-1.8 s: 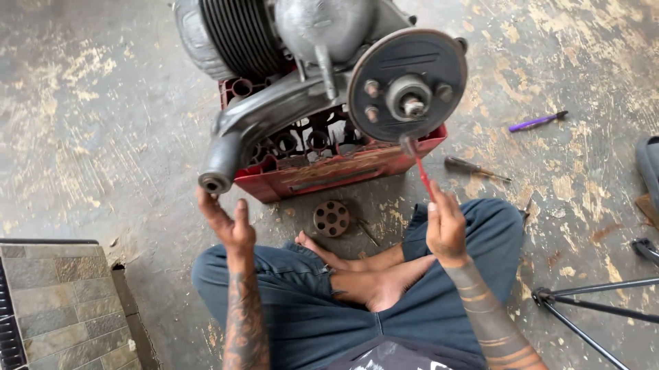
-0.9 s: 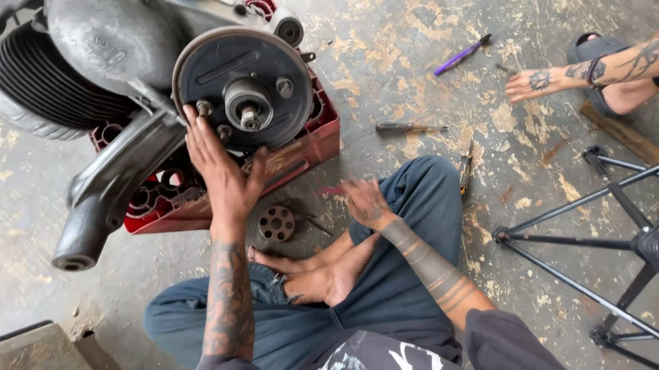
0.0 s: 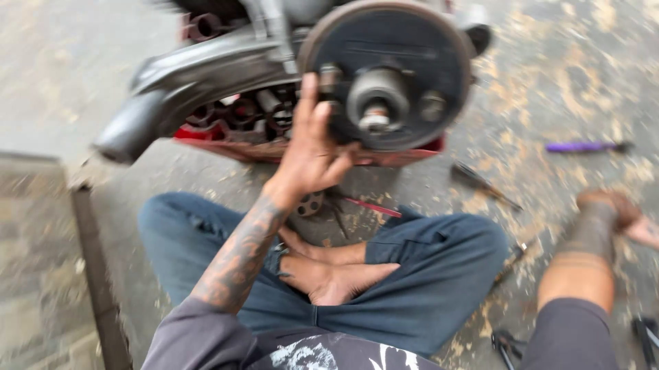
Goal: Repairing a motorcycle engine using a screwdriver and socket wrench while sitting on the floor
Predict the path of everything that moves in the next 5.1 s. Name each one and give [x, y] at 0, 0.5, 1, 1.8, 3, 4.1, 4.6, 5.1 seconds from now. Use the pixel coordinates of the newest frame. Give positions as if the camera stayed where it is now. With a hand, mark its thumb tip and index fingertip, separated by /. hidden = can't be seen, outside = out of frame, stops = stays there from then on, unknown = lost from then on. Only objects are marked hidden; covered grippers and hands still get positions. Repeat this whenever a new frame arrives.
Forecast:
metal T-handle socket wrench: [604, 219] [540, 210] hidden hidden hidden outside outside outside
left hand: [351, 145]/[327, 100] [346, 149]/[322, 109] [323, 167]/[316, 101] [241, 79]/[238, 35] outside outside outside outside
right hand: [594, 200]/[616, 213] [561, 207]/[557, 201] [603, 156]/[598, 141] outside [318, 22]/outside [492, 105]/[491, 107] unknown

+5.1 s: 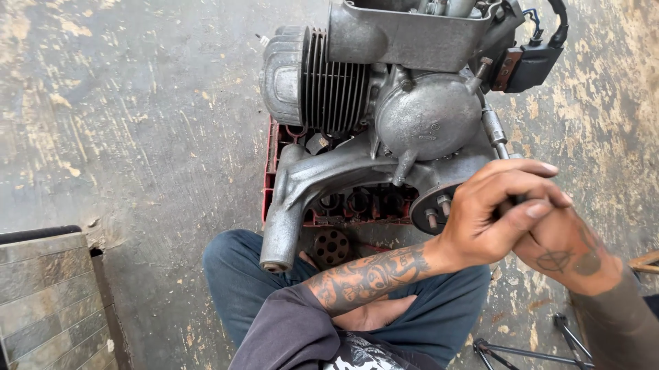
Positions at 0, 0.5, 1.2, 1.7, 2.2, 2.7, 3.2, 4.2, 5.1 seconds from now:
metal T-handle socket wrench: [505, 155] [493, 177] [498, 157] [497, 158] [499, 165] [493, 158] [487, 151] [518, 213] [589, 284]
left hand: [542, 205]/[550, 197] [490, 241]/[502, 220] [452, 193]/[456, 165] [453, 191]/[459, 165] [452, 190]/[461, 167] [456, 188]/[460, 165] [450, 165]/[463, 139] [491, 161]/[515, 144] [485, 154]/[502, 133]
right hand: [606, 211]/[619, 221] [487, 197]/[518, 161] [496, 178]/[506, 140] [493, 173]/[501, 138] [493, 175]/[501, 165] [487, 171]/[483, 164] [493, 173]/[486, 162] [484, 215]/[512, 202] [543, 304]/[550, 296]

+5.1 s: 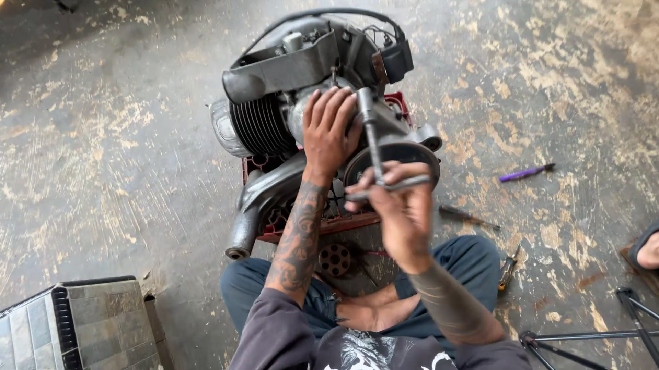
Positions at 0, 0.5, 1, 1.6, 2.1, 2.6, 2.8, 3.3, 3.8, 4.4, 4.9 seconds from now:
red-handled brush: [375, 252] [375, 252] [375, 252] [375, 252] [375, 252] [375, 252] [375, 252] [375, 252] [375, 252] [404, 240] [416, 224]
metal T-handle socket wrench: [375, 152] [526, 207] [512, 222] [533, 234] [519, 298] [483, 315] [483, 282] [487, 197] [481, 200] stops
left hand: [362, 114]/[356, 94] [359, 101]/[356, 97] [353, 103]/[354, 98] [383, 160]/[385, 144] [499, 311]/[504, 286] [484, 332]/[493, 316] [460, 288]/[466, 283] [357, 250]/[352, 240] [338, 258]/[329, 245] [347, 253]/[345, 235] [357, 211]/[354, 205]
right hand: [378, 189]/[385, 182] [524, 235]/[536, 228] [510, 235]/[519, 232] [539, 239]/[537, 231] [510, 268]/[503, 261] [481, 286]/[470, 275] [509, 271]/[501, 259] [499, 201]/[495, 195] [417, 224]/[419, 217] [412, 252]/[408, 252] [430, 238]/[426, 234]

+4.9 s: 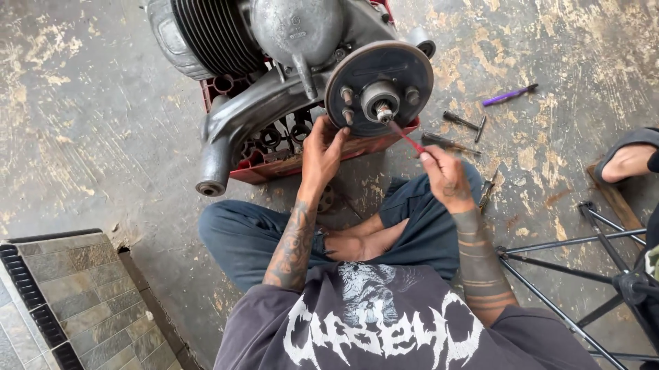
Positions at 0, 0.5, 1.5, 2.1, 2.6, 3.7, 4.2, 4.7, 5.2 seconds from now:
red-handled brush: [409, 140] [425, 126] [390, 146] [409, 138] [398, 144] [435, 77] [478, 123] [469, 108] [417, 138]
left hand: [345, 130]/[342, 124] [344, 129]/[343, 126] [340, 127]/[339, 124] [347, 126]/[346, 122] [347, 125]/[344, 121] [331, 120]/[324, 110] outside outside outside
right hand: [423, 155]/[418, 152] [433, 142]/[428, 137] [394, 164]/[391, 168] [413, 147]/[412, 150] [406, 152]/[411, 152] [444, 95]/[445, 96] [470, 147]/[460, 148] [458, 136]/[450, 137] [416, 162]/[417, 161]

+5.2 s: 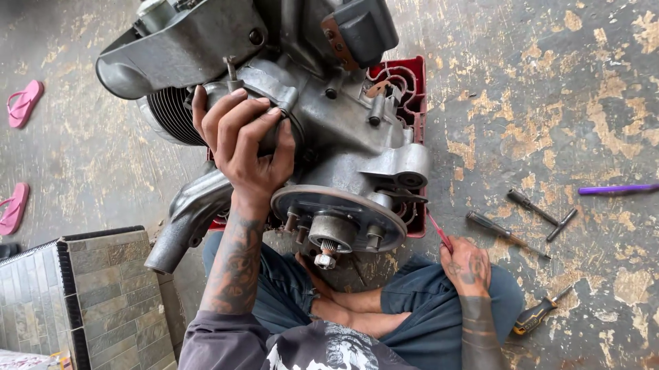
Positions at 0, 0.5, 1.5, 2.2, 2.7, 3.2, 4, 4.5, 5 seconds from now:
red-handled brush: [439, 230] [440, 230] [427, 261] stops
metal T-handle socket wrench: [542, 213] [542, 213] [542, 213] [526, 216] [359, 301] [135, 214] [185, 189] [228, 170] [221, 173]
right hand: [441, 245]/[447, 241] [445, 240]/[450, 240] [526, 226]/[527, 218] [543, 221]/[548, 220] [444, 284]/[454, 248] [245, 218]/[246, 194] [271, 203]/[272, 170] [313, 204]/[306, 173] [314, 213]/[305, 169]

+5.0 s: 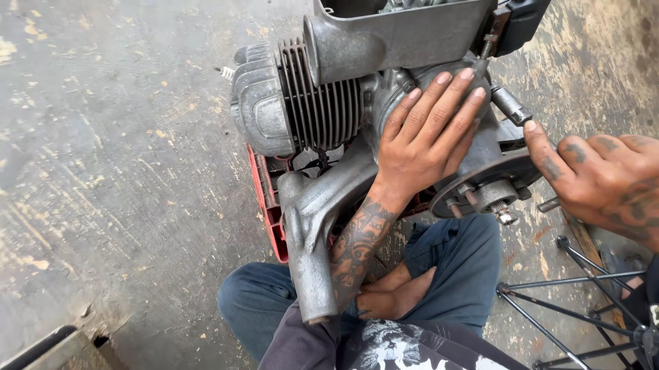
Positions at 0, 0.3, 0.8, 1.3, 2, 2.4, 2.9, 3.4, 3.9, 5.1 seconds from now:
metal T-handle socket wrench: [527, 123] [529, 145] [565, 178] [541, 153] [557, 171] [574, 192] [569, 185] [569, 184] [563, 181] [527, 168]
left hand: [475, 116]/[482, 88] [490, 126]/[522, 93] [495, 128]/[519, 100] [515, 130]/[527, 112] [498, 126]/[532, 101] [498, 128]/[527, 104] [499, 126]/[520, 105] [499, 129]/[531, 103] [503, 128]/[517, 109] [514, 134]/[540, 122]
right hand: [556, 148]/[534, 119] [519, 155]/[523, 125] [557, 199]/[650, 170] [558, 191]/[531, 194] [560, 211]/[589, 183] [604, 215]/[624, 201] [568, 217]/[631, 190] [570, 220]/[602, 195] [566, 224]/[567, 210] [515, 195]/[552, 181]

